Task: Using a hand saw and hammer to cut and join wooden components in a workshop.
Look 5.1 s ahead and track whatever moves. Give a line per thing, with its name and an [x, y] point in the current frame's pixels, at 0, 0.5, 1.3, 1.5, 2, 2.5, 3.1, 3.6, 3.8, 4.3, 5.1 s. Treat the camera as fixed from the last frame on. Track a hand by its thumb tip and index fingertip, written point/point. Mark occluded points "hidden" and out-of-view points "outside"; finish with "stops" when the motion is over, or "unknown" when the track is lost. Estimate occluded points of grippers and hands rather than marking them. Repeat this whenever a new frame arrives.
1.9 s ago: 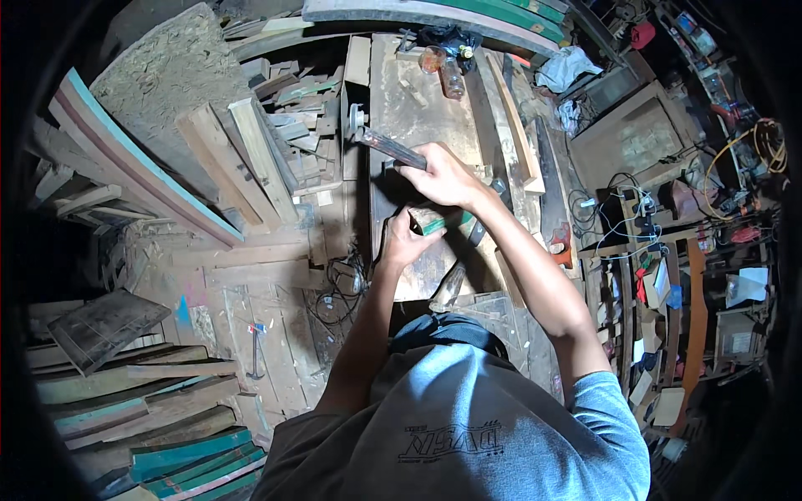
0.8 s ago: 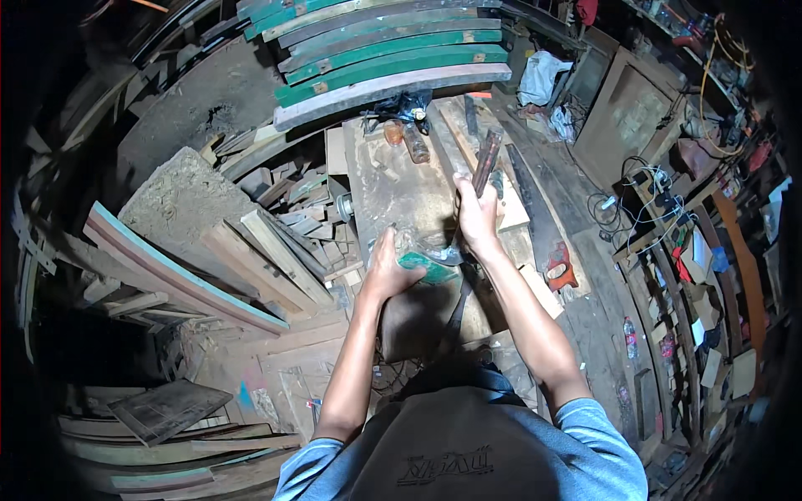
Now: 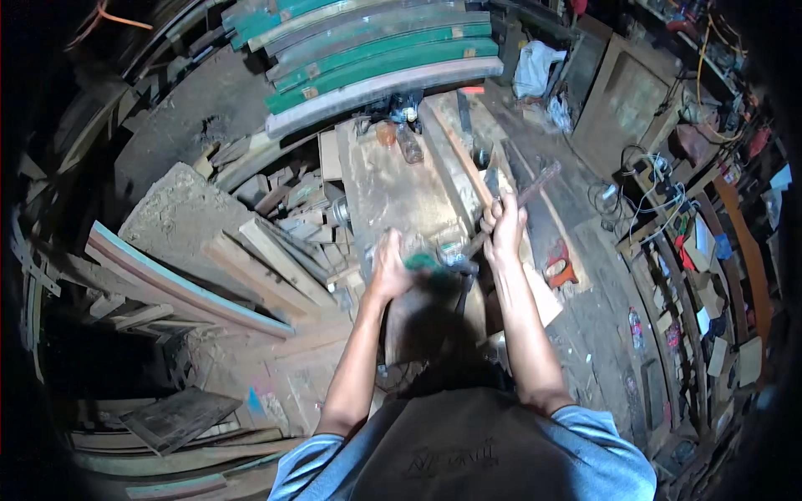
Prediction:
metal claw hammer: [490, 228] [474, 226] [398, 244] [367, 262] [369, 249] [406, 229] [405, 223] [388, 245] [399, 243] [423, 245] [452, 243]
green-painted wooden block: [429, 259] [420, 263] [403, 281] [395, 285] [394, 276] [428, 260] [405, 266] [396, 270] [403, 264] [411, 259] [431, 276]
left hand: [425, 264]/[404, 236] [420, 276]/[395, 247] [418, 291]/[393, 273] [410, 293]/[388, 269] [406, 288]/[372, 265] [461, 267]/[455, 278] [438, 285]/[402, 274] [443, 271]/[444, 281] [422, 273]/[418, 270] [432, 275]/[424, 266] [435, 298]/[418, 281]
right hand: [504, 189]/[505, 207] [464, 195]/[465, 212] [373, 234]/[389, 250] [351, 266]/[363, 271] [331, 197]/[349, 214] [359, 166]/[374, 188] [375, 150]/[390, 170] [377, 159]/[386, 177] [356, 175]/[369, 195] [420, 186]/[431, 203] [454, 157]/[454, 170]

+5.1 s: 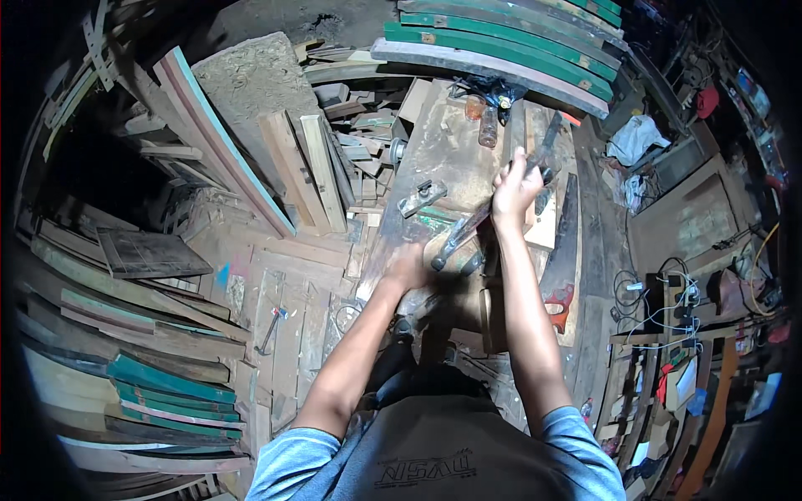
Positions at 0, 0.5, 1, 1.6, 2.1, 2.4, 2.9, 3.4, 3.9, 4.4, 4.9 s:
metal claw hammer: [476, 220] [457, 201] [456, 212] [457, 194] [447, 190] [440, 186] [499, 219] [507, 264] [496, 265] [487, 253] [497, 256]
green-painted wooden block: [441, 245] [429, 247] [427, 247] [437, 229] [420, 219] [411, 215] [436, 235] [446, 243] stops
left hand: [433, 267]/[428, 244] [436, 273]/[426, 233] [436, 267]/[433, 240] [434, 262]/[425, 254] [417, 263]/[409, 254] [414, 247]/[405, 233] [427, 265]/[412, 253] [423, 266]/[423, 231] [435, 258]/[425, 242] [429, 263]/[424, 242] [428, 261]/[431, 231]
right hand: [519, 148]/[513, 160] [502, 131]/[477, 152] [515, 167]/[495, 183] [428, 127]/[422, 135] [464, 104]/[452, 132] [391, 129]/[389, 156] [576, 169]/[564, 194] [605, 248]/[590, 266] [602, 276]/[577, 291] [583, 242]/[563, 263] [598, 223]/[586, 245]

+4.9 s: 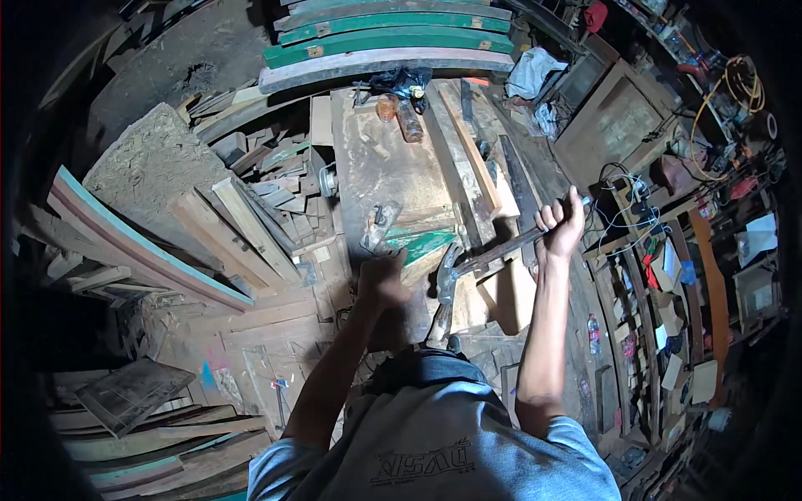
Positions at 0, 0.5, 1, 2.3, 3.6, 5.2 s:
metal claw hammer: [491, 253] [489, 248] [483, 255] [509, 259] [535, 245] [441, 277]
green-painted wooden block: [420, 254] [421, 251] [422, 250] [421, 237] [411, 261] [399, 261]
left hand: [416, 280]/[404, 250] [413, 277]/[402, 258] [413, 276]/[399, 261] [407, 259]/[401, 248] [387, 288]/[378, 277] [405, 259]/[384, 229]
right hand: [573, 188]/[569, 212] [570, 198]/[568, 217] [575, 213]/[569, 228] [559, 185]/[556, 221] [598, 211]/[576, 229] [453, 297]/[456, 291]

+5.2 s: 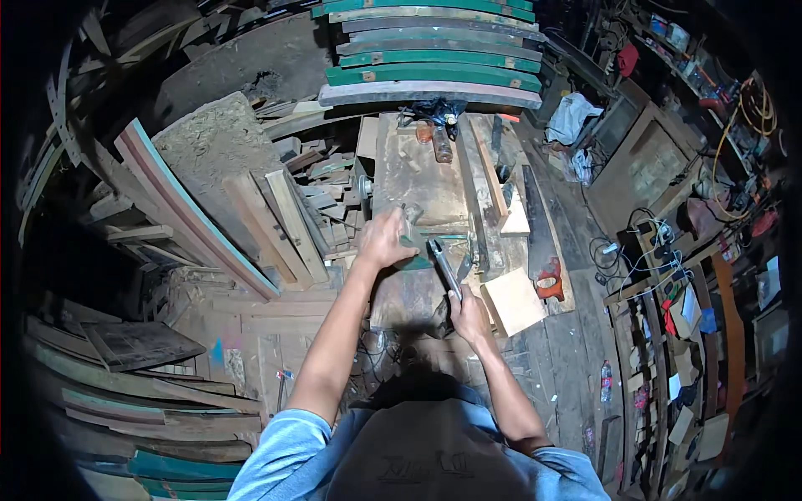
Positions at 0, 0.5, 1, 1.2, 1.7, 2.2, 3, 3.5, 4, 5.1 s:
metal claw hammer: [446, 273] [459, 269] [469, 255] [466, 261] [456, 269] [469, 245] [482, 261] [457, 271] [499, 265] [475, 214]
green-painted wooden block: [410, 248] [411, 249] [412, 247] [412, 247] [412, 248] [411, 246] [398, 260] [404, 256] [417, 234] [421, 244]
left hand: [415, 248]/[400, 219] [417, 249]/[405, 212] [416, 247]/[403, 214] [419, 248]/[402, 211] [420, 248]/[403, 217] [419, 249]/[400, 212] [383, 275]/[366, 260] [392, 275]/[386, 258] [418, 247]/[402, 227] [425, 265]/[412, 242]
right hand: [455, 292]/[459, 289] [469, 282]/[474, 280] [471, 277]/[477, 270] [472, 280]/[478, 277] [469, 284]/[476, 280] [472, 270]/[476, 271] [486, 284]/[484, 294] [464, 290]/[466, 296] [499, 288]/[495, 297] [487, 246]/[488, 247]

